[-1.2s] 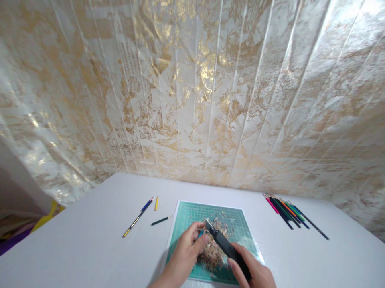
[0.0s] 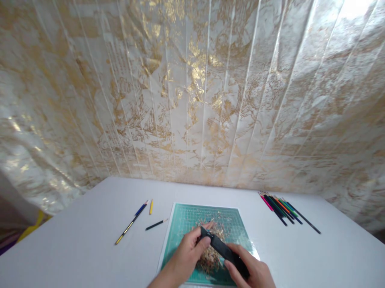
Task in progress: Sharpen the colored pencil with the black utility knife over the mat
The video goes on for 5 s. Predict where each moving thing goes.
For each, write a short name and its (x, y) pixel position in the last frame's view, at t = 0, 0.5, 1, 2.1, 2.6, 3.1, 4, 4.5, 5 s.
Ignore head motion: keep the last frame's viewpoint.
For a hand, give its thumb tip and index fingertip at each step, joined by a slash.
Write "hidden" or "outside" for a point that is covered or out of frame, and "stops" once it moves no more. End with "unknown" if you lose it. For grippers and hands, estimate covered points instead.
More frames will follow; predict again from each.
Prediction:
left hand: (211, 237)/(214, 224) (210, 236)/(213, 226) (211, 234)/(212, 239) (212, 236)/(214, 237) (210, 233)/(211, 233) (210, 236)/(214, 235) (210, 234)/(209, 238) (209, 234)/(214, 232) (211, 234)/(214, 230)

